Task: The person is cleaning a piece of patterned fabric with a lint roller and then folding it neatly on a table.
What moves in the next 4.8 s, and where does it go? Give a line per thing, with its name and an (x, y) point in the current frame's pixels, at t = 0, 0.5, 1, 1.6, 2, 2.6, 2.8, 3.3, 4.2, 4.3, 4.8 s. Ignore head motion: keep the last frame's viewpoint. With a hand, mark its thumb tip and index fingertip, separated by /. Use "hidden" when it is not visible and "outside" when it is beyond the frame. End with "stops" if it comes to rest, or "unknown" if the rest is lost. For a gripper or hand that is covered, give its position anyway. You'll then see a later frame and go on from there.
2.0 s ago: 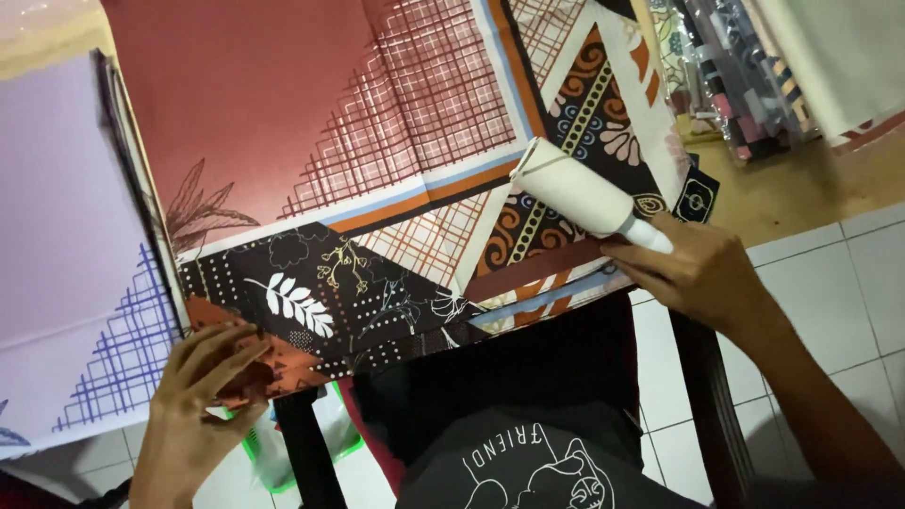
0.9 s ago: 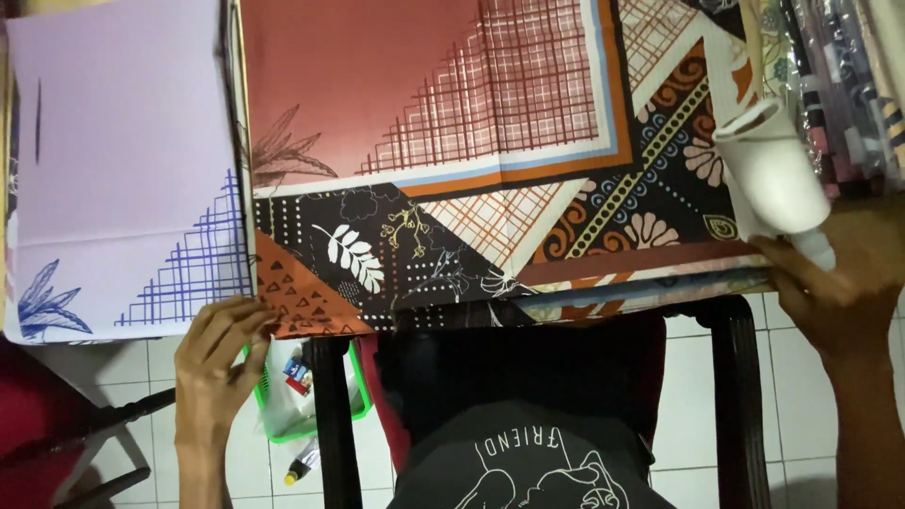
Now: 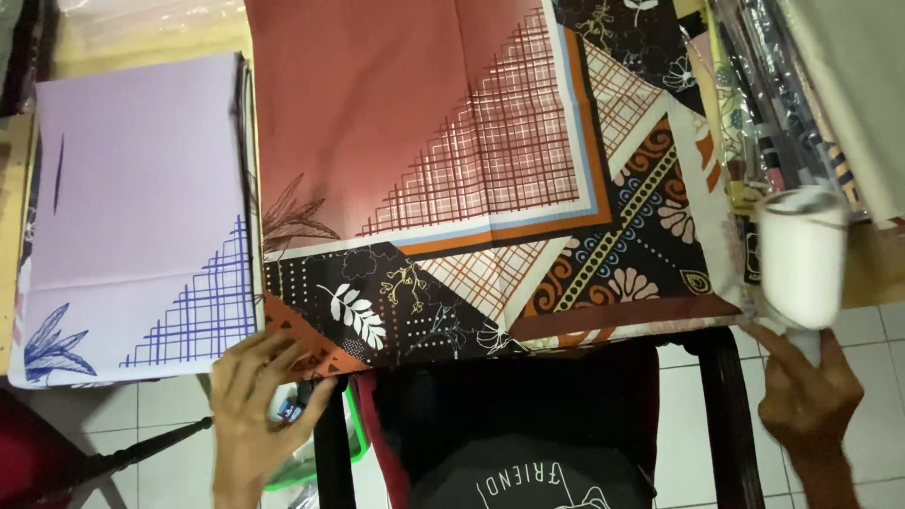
white lint roller: (802, 269) (568, 307) (757, 255) (580, 147) (766, 97) (651, 153) (734, 131) (651, 192) (685, 218) (686, 219) (701, 184)
red and black patterned fabric: (474, 156) (473, 133) stops
left hand: (336, 385)/(312, 349) (486, 322)/(465, 239) (480, 286)/(457, 202) (475, 152)/(456, 89) (474, 152)/(456, 88) (477, 151)/(456, 87) (475, 152)/(456, 88) (559, 82)/(556, 24) (625, 44)/outside (626, 40)/outside (521, 168)/(527, 73)
right hand: (773, 360)/(745, 326) (581, 395)/(558, 387) (747, 357)/(713, 342) (594, 222)/(579, 216) (722, 191)/(700, 191) (651, 225)/(636, 217) (702, 213)/(686, 210) (646, 261)/(636, 256) (665, 289)/(670, 279) (667, 290)/(670, 280) (680, 274)/(659, 254)

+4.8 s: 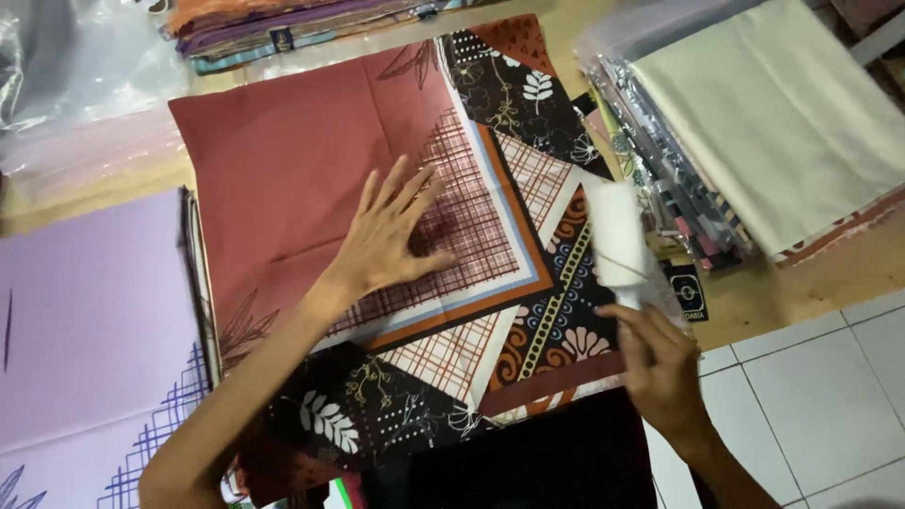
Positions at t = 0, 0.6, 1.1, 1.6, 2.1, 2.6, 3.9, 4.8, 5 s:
white lint roller: (618, 246) (524, 221) (633, 187) (542, 244) (575, 247) (589, 265) (320, 307) (293, 363) (316, 478)
left hand: (459, 258)/(450, 173) (442, 295)/(424, 200) (443, 291)/(425, 199) (443, 293)/(424, 200) (521, 213)/(522, 165) (565, 192)/(572, 137) (278, 208)/(278, 201) (285, 261)/(267, 213) (288, 267)/(279, 224)
right hand: (620, 330)/(598, 313) (543, 288)/(529, 282) (634, 254)/(618, 250) (569, 315)/(552, 306) (598, 317)/(583, 310) (601, 334)/(593, 322) (383, 312)/(369, 295) (363, 360)/(343, 347) (390, 444)/(366, 435)

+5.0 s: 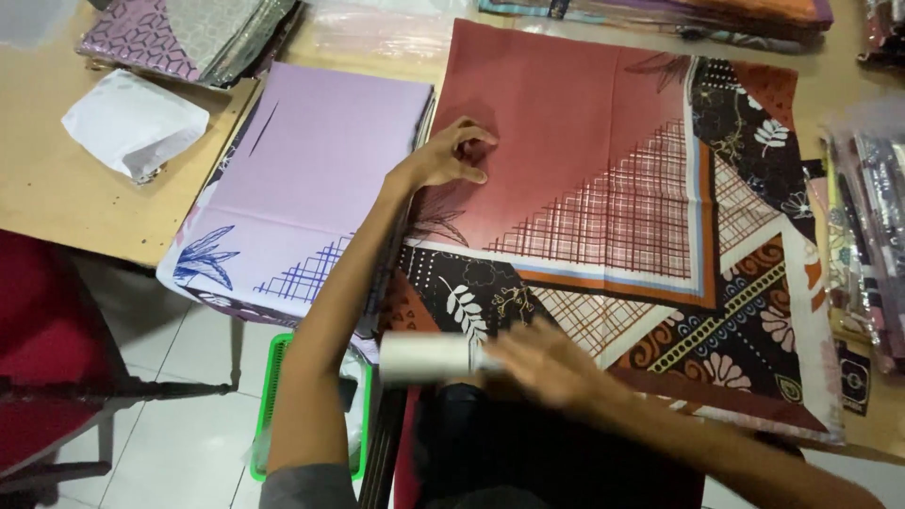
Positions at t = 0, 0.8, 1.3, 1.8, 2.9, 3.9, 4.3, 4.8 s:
white lint roller: (431, 358) (582, 351) (859, 408) (680, 376) (805, 244) (829, 257) (719, 272) (670, 310)
left hand: (484, 184)/(495, 146) (507, 303)/(500, 247) (510, 303)/(501, 239) (508, 319)/(501, 254) (596, 251)/(608, 168) (598, 232)/(602, 166) stops
right hand: (501, 366)/(488, 346) (580, 411)/(568, 418) (825, 464)/(802, 484) (684, 442)/(670, 458) (785, 306)/(772, 293) (808, 325)/(792, 315) (720, 344)/(716, 319) (690, 378)/(678, 354)

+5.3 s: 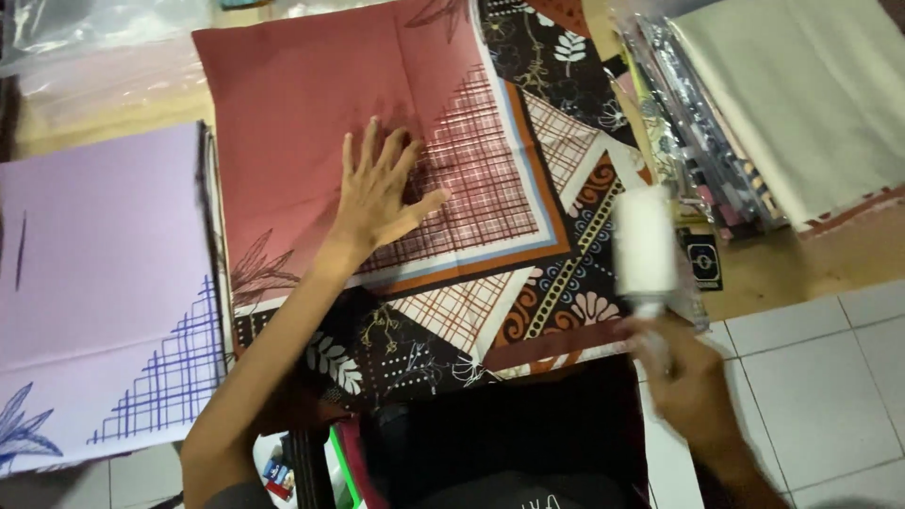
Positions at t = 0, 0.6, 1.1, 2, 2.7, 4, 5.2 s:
white lint roller: (645, 254) (698, 301) (653, 293) (698, 285) (570, 180) (249, 204) (370, 333)
left hand: (449, 197)/(426, 136) (506, 190)/(490, 126) (595, 179)/(600, 101) (629, 211)/(654, 167) (426, 326)/(409, 253) (165, 250)/(149, 227) (225, 300)/(231, 265)
right hand: (635, 350)/(620, 331) (684, 387)/(671, 378) (671, 373)/(651, 363) (661, 356)/(672, 324) (591, 226)/(610, 220) (310, 209)/(299, 195) (391, 416)/(382, 408)

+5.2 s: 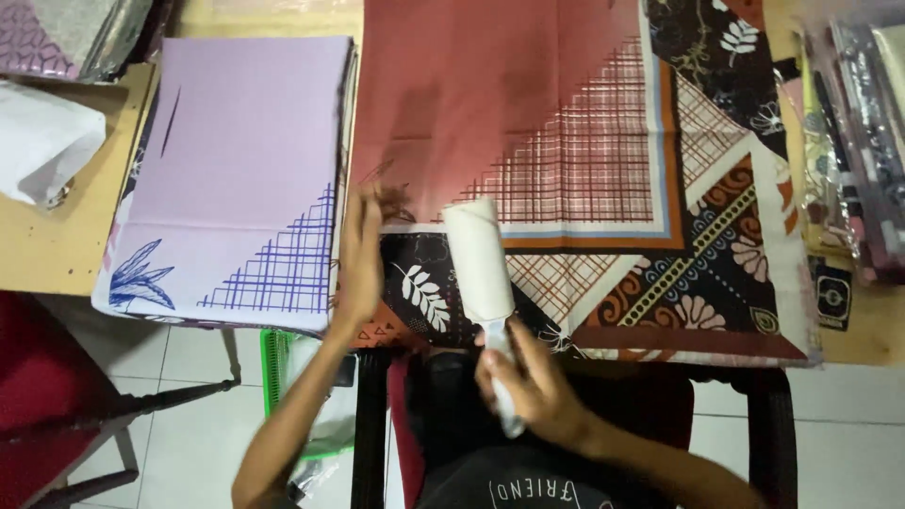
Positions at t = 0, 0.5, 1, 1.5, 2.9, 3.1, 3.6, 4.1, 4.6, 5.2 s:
white lint roller: (482, 276) (559, 301) (747, 327) (736, 332) (579, 185) (592, 179) (685, 175) outside (739, 226) (650, 297)
left hand: (374, 205)/(367, 179) (458, 275)/(447, 220) (475, 279)/(450, 216) (490, 289)/(465, 218) (506, 167)/(479, 104) (502, 172)/(470, 105) (482, 218)/(451, 147) (479, 235)/(442, 166) (475, 267)/(449, 198) (479, 286)/(443, 211)
right hand: (487, 358)/(476, 349) (557, 365)/(548, 369) (716, 397)/(693, 399) (722, 395)/(700, 402) (591, 247)/(582, 241) (597, 247)/(586, 242) (675, 245)/(665, 240) (856, 269)/(843, 258) (730, 292)/(724, 275) (658, 364)/(649, 353)

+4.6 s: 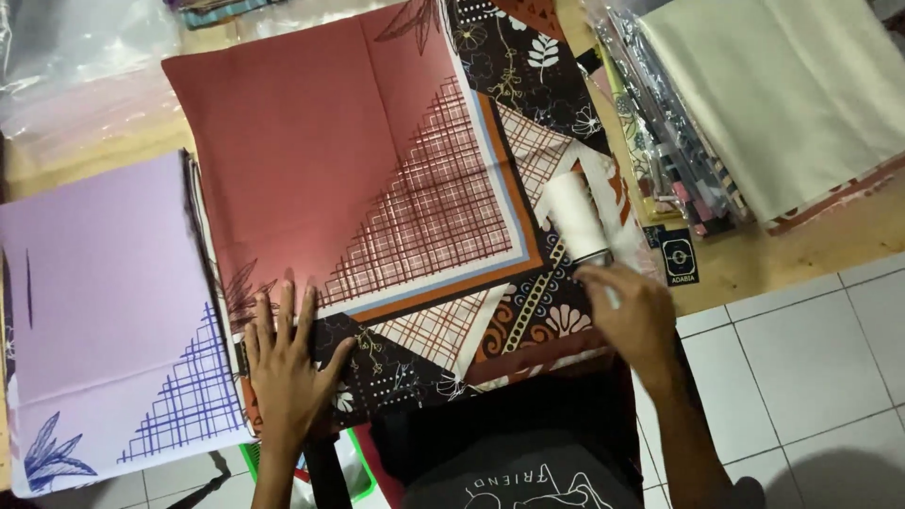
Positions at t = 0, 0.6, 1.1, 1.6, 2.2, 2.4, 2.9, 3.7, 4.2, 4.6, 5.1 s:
white lint roller: (578, 225) (518, 315) (710, 282) (688, 267) (609, 294) (512, 323) (536, 313) (614, 316) (720, 277) (728, 268) (501, 1)
left hand: (354, 339)/(310, 283) (360, 358)/(307, 299) (377, 334)/(322, 271) (538, 115)/(528, 51) (495, 152)/(487, 90) (400, 277)/(374, 215) (339, 355)/(301, 303) (340, 354)/(300, 302) (338, 355)/(298, 304) (308, 329)/(263, 278) (225, 98)/(210, 58)
right hand: (587, 286)/(578, 272) (537, 375)/(526, 368) (685, 353)/(670, 345) (627, 319)/(649, 306) (604, 368)/(606, 356) (537, 384)/(549, 366) (552, 374)/(571, 361) (593, 378)/(622, 362) (658, 329)/(684, 330) (676, 313)/(694, 319) (541, 57)/(533, 27)

